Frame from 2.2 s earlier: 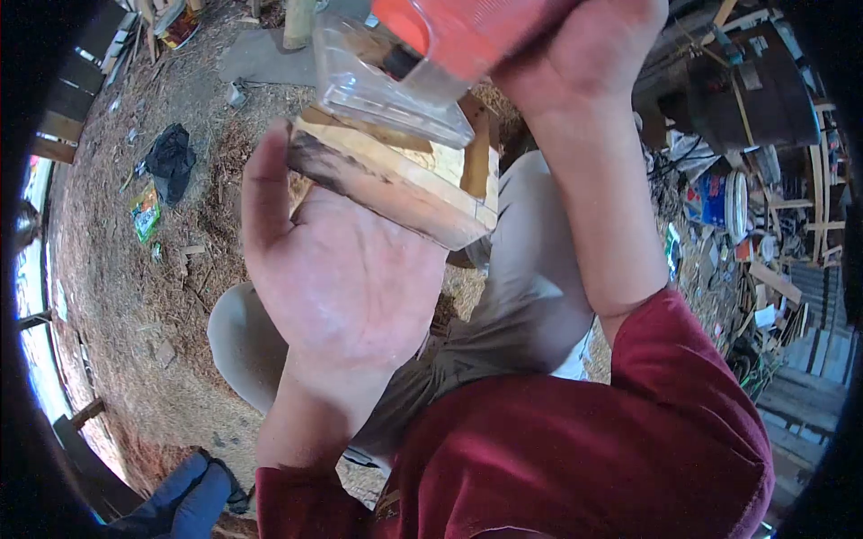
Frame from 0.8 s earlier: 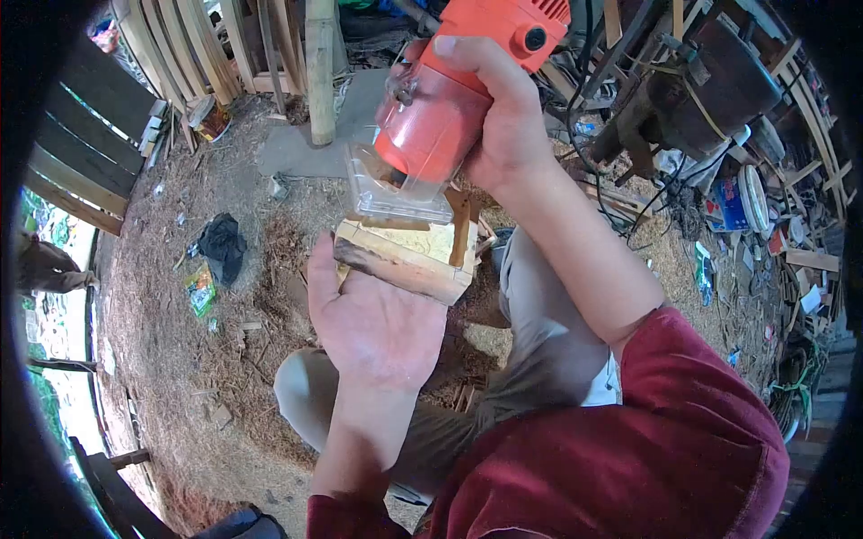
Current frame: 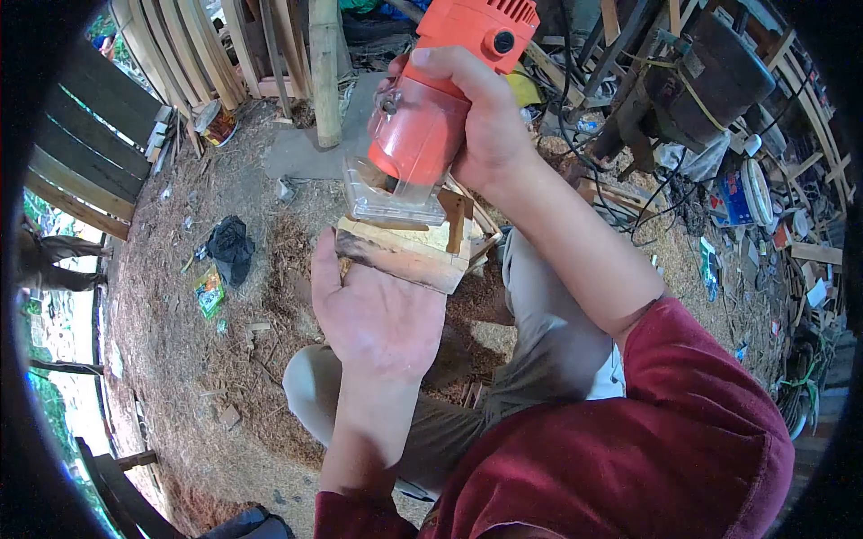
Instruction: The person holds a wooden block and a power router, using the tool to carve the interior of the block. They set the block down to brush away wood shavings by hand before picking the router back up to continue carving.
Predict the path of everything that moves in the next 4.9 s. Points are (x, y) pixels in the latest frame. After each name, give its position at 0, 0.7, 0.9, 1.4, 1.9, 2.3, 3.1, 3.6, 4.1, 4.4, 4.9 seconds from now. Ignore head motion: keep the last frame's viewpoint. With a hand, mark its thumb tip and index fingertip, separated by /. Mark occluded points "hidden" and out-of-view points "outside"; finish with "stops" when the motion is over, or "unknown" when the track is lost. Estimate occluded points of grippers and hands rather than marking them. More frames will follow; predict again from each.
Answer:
orange trim router: (437, 102) (440, 104) (450, 95) (454, 95) (447, 98) (448, 100) (538, 64) (626, 83) (685, 128) (683, 151) (643, 93)
small square hollowed wooden block: (407, 243) (413, 242) (415, 238) (419, 241) (415, 243) (415, 244) (428, 221) (438, 250) (474, 271) (463, 267) (436, 230)
left hand: (327, 231)/(382, 183) (330, 225)/(391, 182) (332, 223)/(388, 182) (333, 221)/(395, 183) (331, 226)/(390, 185) (329, 225)/(387, 183) (413, 230)/(410, 212) (401, 241)/(396, 228) (428, 233)/(440, 234) (423, 225)/(411, 232) (406, 189)/(399, 190)
right hand: (424, 59)/(415, 55) (421, 63)/(413, 58) (436, 53)/(428, 48) (439, 55)/(430, 46) (427, 62)/(424, 55) (429, 64)/(419, 55) (576, 16)/(516, 17) (663, 48)/(604, 33) (715, 106)/(671, 83) (710, 127)/(664, 106) (665, 57)/(615, 37)

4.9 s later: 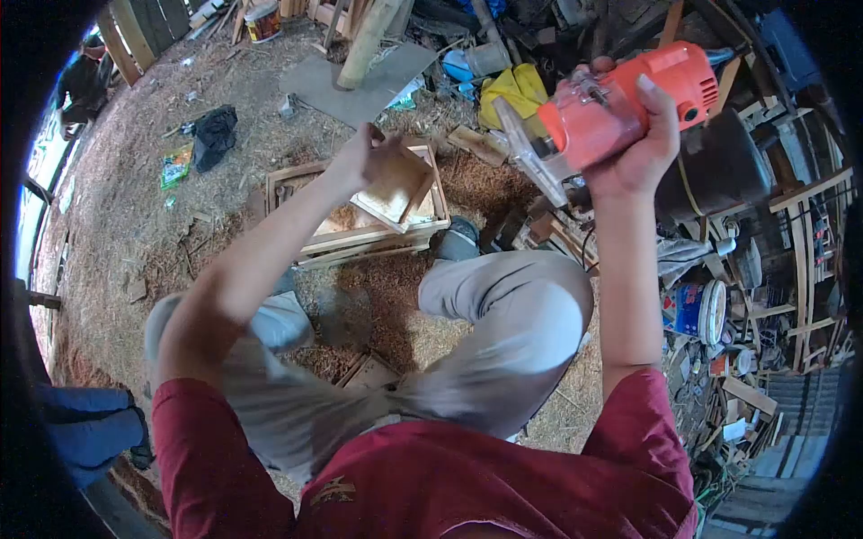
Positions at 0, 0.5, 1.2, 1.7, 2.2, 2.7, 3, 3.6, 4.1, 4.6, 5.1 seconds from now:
orange trim router: (618, 110) (497, 125) (462, 152) (456, 165) (478, 169) (490, 169) (485, 163) (491, 131) (547, 156) (381, 230) (382, 223)
left hand: (386, 137)/(380, 138) (391, 157)/(379, 149) (385, 180)/(381, 170) (391, 183)/(385, 166) (409, 202)/(398, 160) (376, 207)/(395, 157) (352, 201)/(371, 138) (330, 164)/(337, 109) (299, 156)/(287, 43) (391, 179)/(379, 156) (387, 166)/(376, 158)
right hand: (646, 82)/(613, 61) (505, 112)/(506, 95) (467, 137)/(472, 118) (457, 158)/(464, 131) (489, 161)/(490, 134) (505, 162)/(509, 139) (499, 150)/(497, 138) (506, 110)/(495, 104) (521, 150)/(487, 114) (351, 266)/(366, 213) (357, 250)/(376, 210)

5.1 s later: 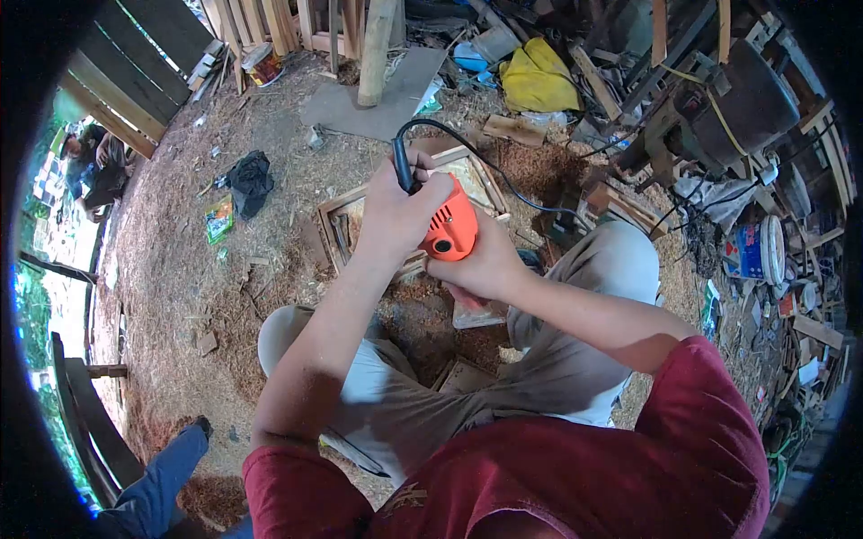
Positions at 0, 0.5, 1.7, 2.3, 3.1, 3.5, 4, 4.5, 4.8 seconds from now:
orange trim router: (452, 232) (535, 160) (532, 184) (508, 190) (468, 282) (419, 245) (357, 187) (374, 196) (394, 219)
left hand: (443, 174)/(430, 169) (321, 126)/(344, 132) (431, 229)/(425, 244) (432, 217)/(463, 256) (428, 199)/(473, 220) (378, 162)/(408, 175) (308, 126)/(326, 129) (333, 132)/(348, 134) (367, 162)/(377, 159)
right hand: (433, 263)/(441, 220) (508, 159)/(522, 133) (509, 175)/(530, 141) (471, 214)/(501, 154) (460, 303)/(439, 269) (437, 280)/(431, 217) (449, 358)/(436, 321) (446, 207)/(448, 190) (396, 284)/(415, 238)

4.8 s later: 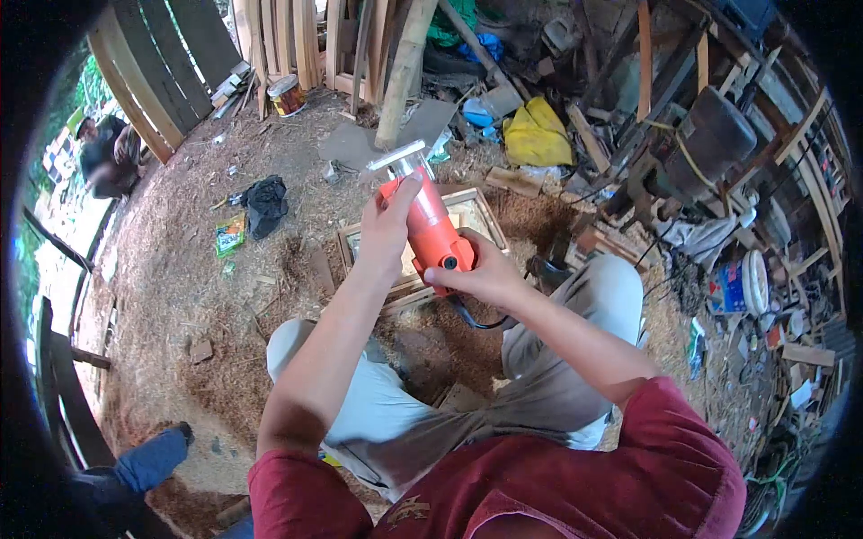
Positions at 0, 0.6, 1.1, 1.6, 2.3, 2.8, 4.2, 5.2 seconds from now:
orange trim router: (427, 226) (433, 254) (443, 260) (440, 251) (456, 244) (448, 250) (344, 312) (344, 330)
left hand: (416, 177)/(417, 179) (440, 233)/(440, 220) (446, 233)/(448, 220) (448, 233)/(441, 219) (413, 208)/(427, 213) (405, 218)/(416, 218) (300, 306)/(336, 287) (316, 323)/(337, 314)
right hand: (427, 275)/(439, 248) (447, 313)/(452, 275) (457, 320)/(442, 287) (448, 310)/(461, 277) (468, 286)/(455, 272) (474, 252)/(475, 262) (390, 235)/(398, 261) (374, 276)/(367, 269)

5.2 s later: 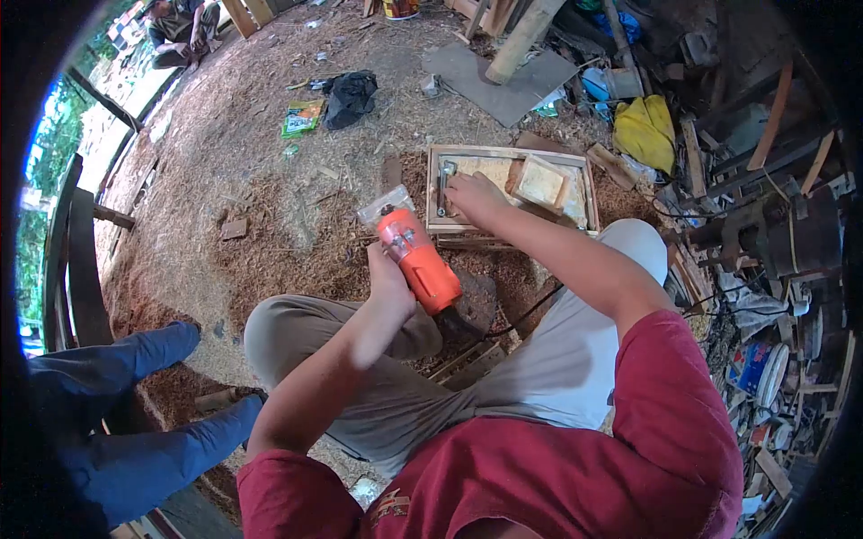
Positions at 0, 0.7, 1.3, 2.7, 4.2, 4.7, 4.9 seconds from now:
orange trim router: (414, 256) (428, 251) (458, 250) (495, 224) (500, 227) (522, 209) (528, 198)
thin dark metal tool: hidden (451, 176) (511, 168) (582, 157) (564, 179) (587, 135) hidden
left hand: (385, 239)/(412, 235) (401, 232)/(428, 230) (426, 223)/(461, 226) (466, 197)/(498, 202) (470, 199)/(502, 205) (496, 177)/(528, 189) (506, 164)/(529, 182)
right hand: (459, 207)/(454, 197) (463, 192)/(465, 184) (527, 183)/(521, 175) (560, 158)/(563, 176) (570, 200)/(565, 184) (581, 140)/(588, 137) (564, 170)/(574, 139)

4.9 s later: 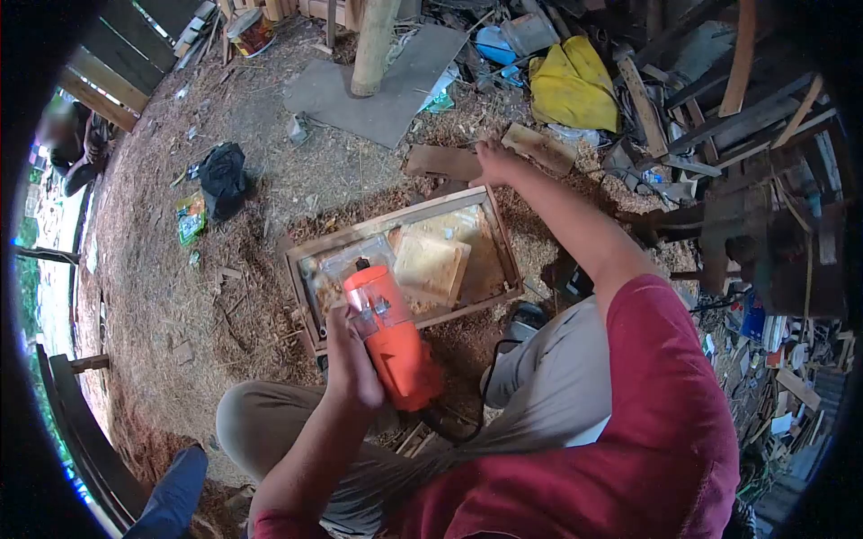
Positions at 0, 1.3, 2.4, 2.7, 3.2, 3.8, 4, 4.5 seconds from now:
orange trim router: (388, 334) (355, 366) (349, 398) (345, 399) (355, 399) (359, 403) (361, 397) (366, 397)
small square hollowed wooden block: (430, 265) (430, 265) (430, 265) (430, 265) (422, 271) (482, 200) (484, 205) (477, 210)
flat brown slotted board: (445, 163) (397, 209) (389, 320) (359, 391) (301, 512) stops
left hand: (343, 301)/(387, 302) (313, 342)/(351, 338) (298, 375)/(344, 375) (296, 377)/(341, 378) (307, 374)/(348, 371) (313, 382)/(359, 381) (313, 376)/(361, 374) (309, 370)/(361, 372)
right hand: (472, 187)/(476, 139) (454, 204)/(480, 158) (495, 272)/(496, 221) (466, 282)/(474, 235) (455, 321)/(452, 301) (502, 254)/(511, 239) (503, 256)/(512, 242) (496, 260)/(505, 250)

